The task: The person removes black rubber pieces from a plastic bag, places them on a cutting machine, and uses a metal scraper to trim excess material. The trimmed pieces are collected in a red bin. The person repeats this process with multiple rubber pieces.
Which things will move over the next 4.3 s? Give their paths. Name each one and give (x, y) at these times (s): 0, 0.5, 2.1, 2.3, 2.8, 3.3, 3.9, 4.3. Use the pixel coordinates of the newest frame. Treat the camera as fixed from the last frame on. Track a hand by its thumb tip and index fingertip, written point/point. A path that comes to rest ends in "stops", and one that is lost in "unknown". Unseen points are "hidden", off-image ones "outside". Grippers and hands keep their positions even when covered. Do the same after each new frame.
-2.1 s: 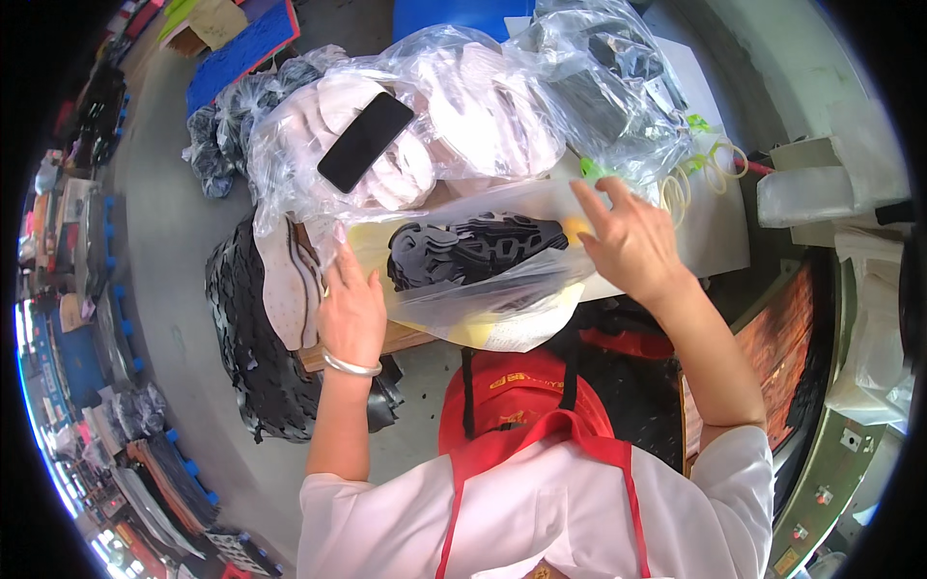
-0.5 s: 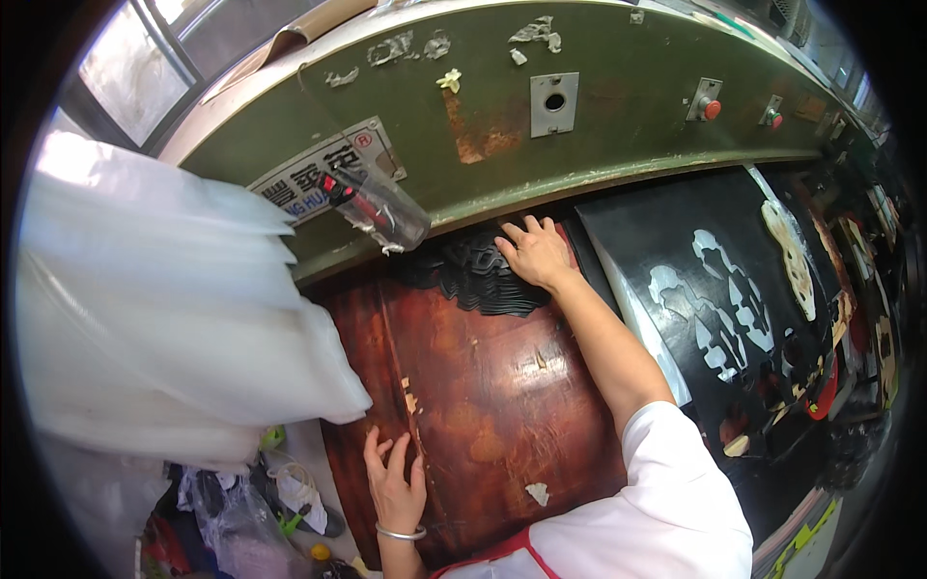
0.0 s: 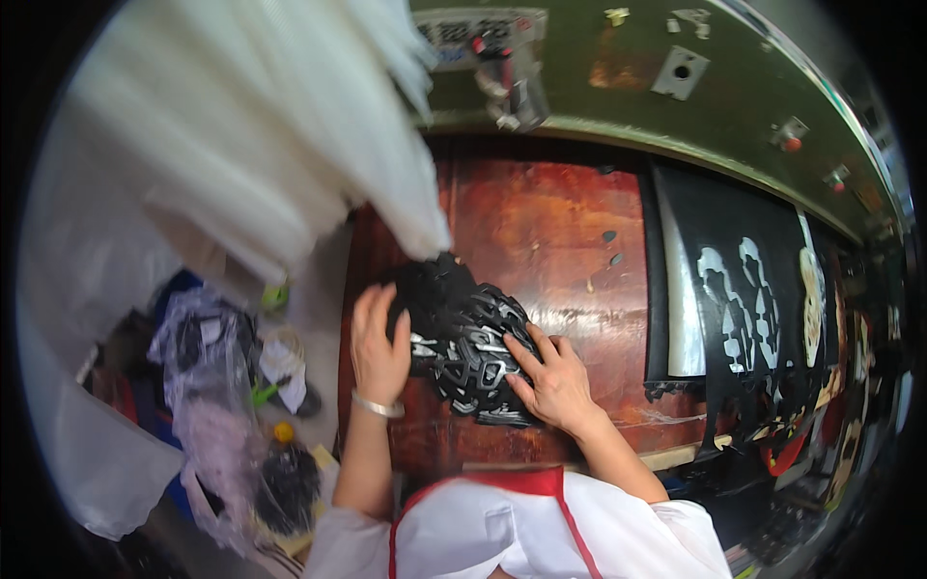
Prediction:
thick stack of black rubber cutouts: (466, 340) (466, 417) (491, 397) (473, 392) (182, 507) (252, 511) (277, 489) (277, 490)
left hand: (403, 316)/(391, 286) (414, 407)/(409, 354) (448, 448)/(407, 403) (396, 457)/(368, 406) (201, 547)/(194, 543) (256, 543)/(248, 538) (275, 513)/(271, 511) (269, 508)/(270, 506)
right hand: (511, 376)/(509, 338) (545, 398)/(549, 384) (567, 427)/(560, 364) (539, 447)/(526, 368) (178, 473)/(161, 455) (250, 484)/(250, 474) (275, 460)/(284, 435) (311, 482)/(310, 475)

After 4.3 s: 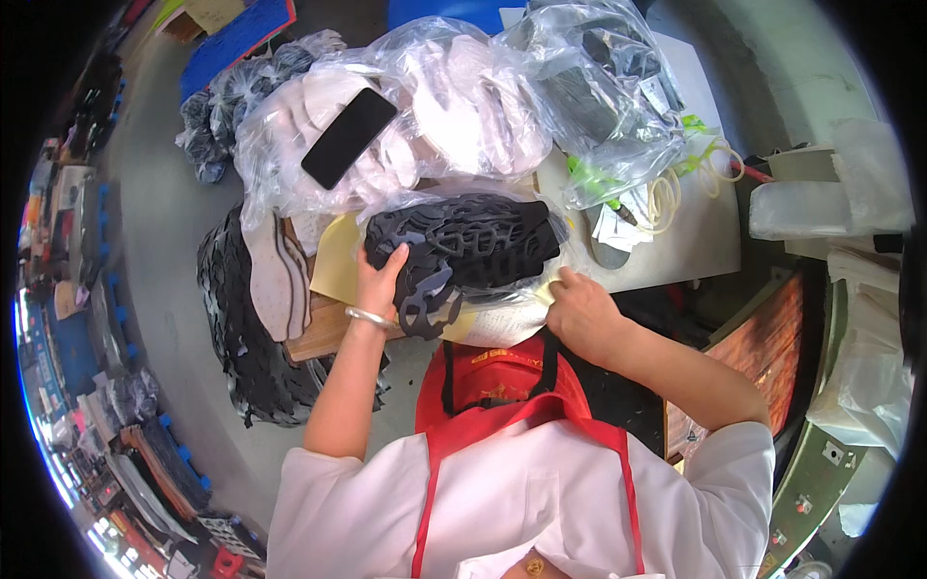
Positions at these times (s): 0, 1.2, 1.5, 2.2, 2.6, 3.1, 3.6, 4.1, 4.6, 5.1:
clear plastic bag of black rubber pieces: (471, 258) (462, 273) (457, 276) (474, 274) stops
stack of black rubber cutouts: hidden hidden hidden hidden hidden hidden (772, 368) (702, 422) (691, 430) (684, 434)
left hand: (406, 246)/(384, 231) (383, 263)/(368, 250) (360, 269)/(303, 228) (365, 250)/(345, 213) (690, 350)/(703, 336) (694, 400)/(708, 388) (706, 402)/(719, 392) (724, 376)/(742, 355) (686, 402)/(706, 372) (674, 421)/(689, 389)
right hand: (556, 324)/(563, 318) (573, 334)/(572, 325) (594, 328)/(602, 313) (645, 362)/(669, 342) (762, 430)/(773, 438) (801, 372)/(807, 367) (762, 391)/(778, 377) (690, 456)/(718, 437) (690, 461)/(699, 458) (677, 471)/(687, 453)

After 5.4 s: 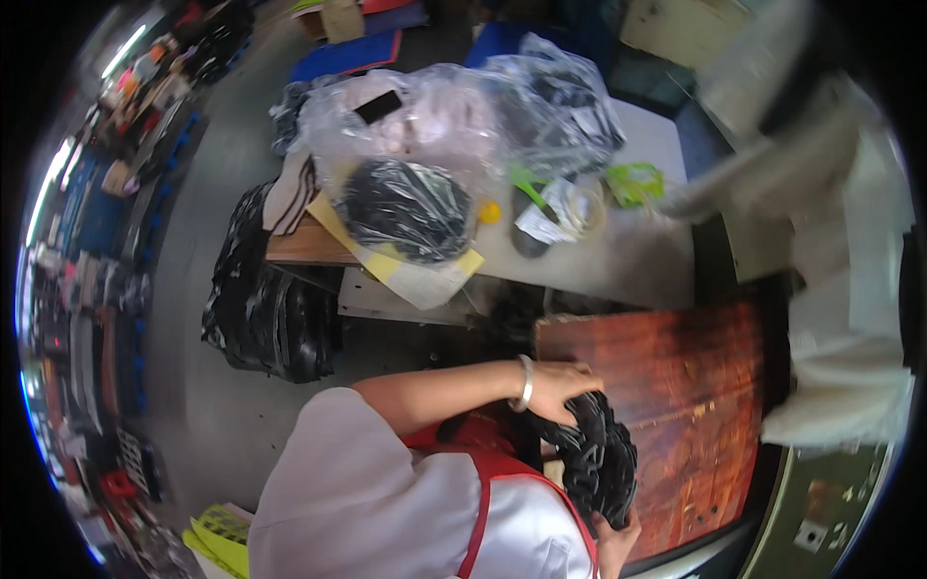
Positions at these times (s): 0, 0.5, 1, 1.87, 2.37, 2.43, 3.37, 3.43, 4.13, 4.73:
clear plastic bag of black rubber pieces: (406, 207) (406, 207) (406, 207) (406, 207) (406, 207) (406, 207) (402, 166) (401, 156) (357, 119) (401, 159)
stack of black rubber cutouts: (594, 456) (577, 273) (382, 150) (390, 157) (366, 201) (373, 205) (408, 154) (408, 154) hidden hidden
left hand: (569, 423)/(598, 397) (462, 243)/(487, 197) (327, 175)/(335, 146) (331, 173)/(343, 147) (305, 204)/(332, 190) (318, 202)/(341, 191) (299, 174)/(294, 156) (305, 169)/(304, 149) (397, 185)/(401, 124) (363, 197)/(364, 167)
right hand: (591, 516)/(609, 501) (627, 339)/(675, 306) (437, 166)/(439, 139) (442, 184)/(443, 168) (413, 236)/(406, 219) (420, 231)/(417, 225) (470, 167)/(474, 158) (490, 162)/(491, 153) (367, 155)/(363, 122) (381, 168)/(385, 169)

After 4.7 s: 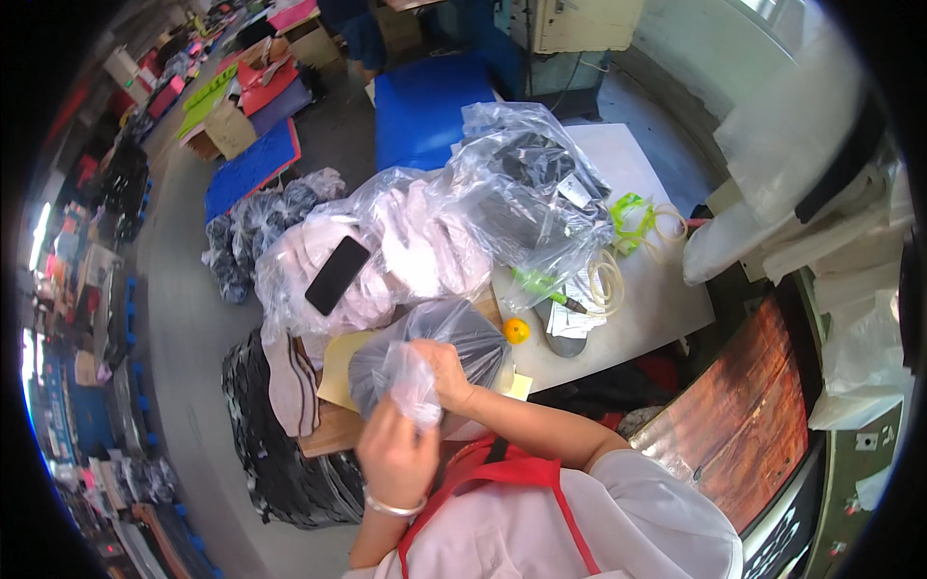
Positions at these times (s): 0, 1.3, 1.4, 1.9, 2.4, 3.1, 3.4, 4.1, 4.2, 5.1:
loose clear bag of black pieces: (524, 195) (524, 195) (524, 195) (553, 186) (673, 267) (663, 280) (671, 206) stops
labeled clear bag of black pieces: hidden hidden hidden (537, 172) (537, 172) (537, 172) (537, 172) (541, 160) (543, 162) (556, 149)
left hand: (422, 424)/(404, 394) (401, 347)/(418, 357) (401, 348)/(417, 358) (401, 344)/(415, 354) (401, 339)/(413, 349) (401, 348)/(412, 357) (400, 350)/(414, 360) (398, 357)/(410, 366) (398, 355)/(411, 365) (395, 349)/(403, 361)
right hand: (402, 360)/(404, 355) (481, 225)/(457, 192) (469, 233)/(444, 210) (637, 100)/(617, 116) (789, 147)/(770, 146) (655, 234)/(666, 226) (528, 170)/(525, 142) (521, 149)/(523, 140) (525, 133)/(526, 124) (591, 71)/(575, 80)

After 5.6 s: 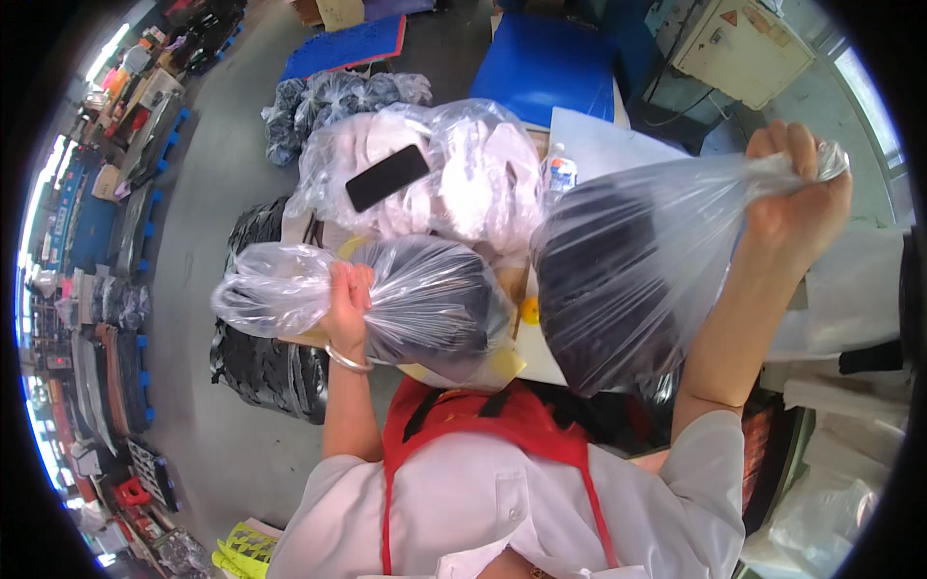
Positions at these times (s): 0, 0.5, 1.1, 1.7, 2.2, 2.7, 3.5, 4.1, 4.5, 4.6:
clear plastic bag of black rubber pieces: (417, 300) (352, 324) (358, 296) (358, 339) (363, 330) (310, 344) (348, 315) (372, 346) (350, 324) (350, 316)
labeled clear bag of black pieces: (630, 275) (458, 326) (449, 311) (472, 318) (476, 321) (461, 316) (477, 289) (474, 297) (470, 328) (471, 330)
left hand: (333, 258)/(351, 290) (360, 297)/(361, 324) (385, 322)/(397, 308) (372, 340)/(367, 306) (332, 313)/(332, 302) (233, 326)/(247, 353) (445, 361)/(441, 348) (414, 321)/(426, 279) (427, 351)/(428, 339) (412, 333)/(403, 300)
right hand: (826, 150)/(817, 169) (614, 275)/(577, 299) (329, 373)/(327, 338) (360, 358)/(378, 297) (425, 327)/(426, 300) (441, 316)/(447, 297) (428, 301)/(431, 303) (424, 297)/(436, 295) (424, 316)/(427, 285) (428, 319)/(428, 290)

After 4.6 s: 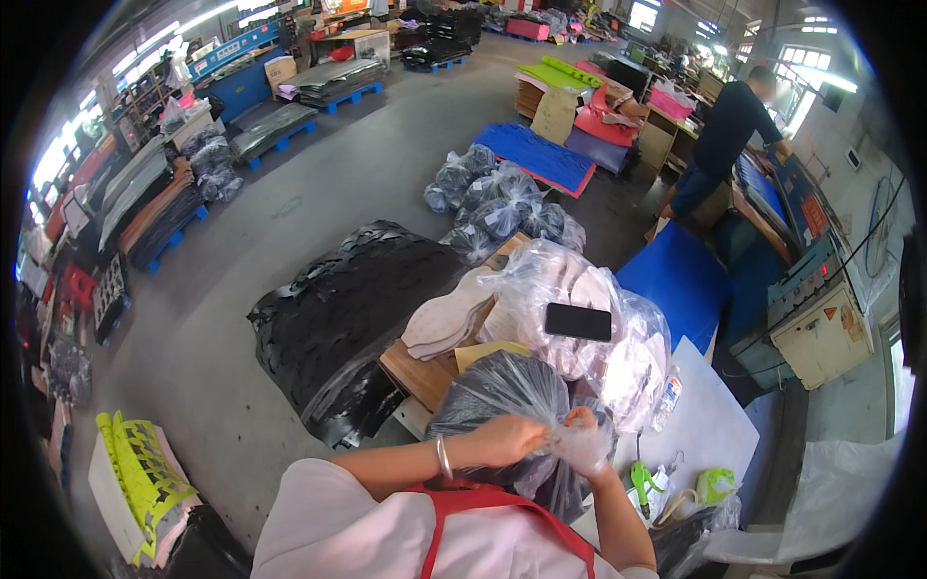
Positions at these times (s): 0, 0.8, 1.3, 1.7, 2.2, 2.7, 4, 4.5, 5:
labeled clear bag of black pieces: (572, 466) (577, 443) (572, 446) (564, 442) (563, 439) hidden (571, 446) (563, 459) (569, 456)
left hand: (543, 446)/(554, 419) (556, 426)/(575, 393) (544, 383)/(547, 376) (543, 420)/(543, 416) (583, 418)/(565, 418) (589, 430)/(587, 416) (575, 436)/(570, 423) (535, 457)/(550, 431) (533, 437)/(526, 419)
right hand: (551, 441)/(566, 422) (541, 436)/(556, 425) (540, 472)/(539, 465) (563, 438)/(561, 436) (533, 382)/(537, 375) (518, 368)/(521, 356) (576, 461)/(583, 440) (585, 543)/(590, 539) (599, 529)/(600, 529)

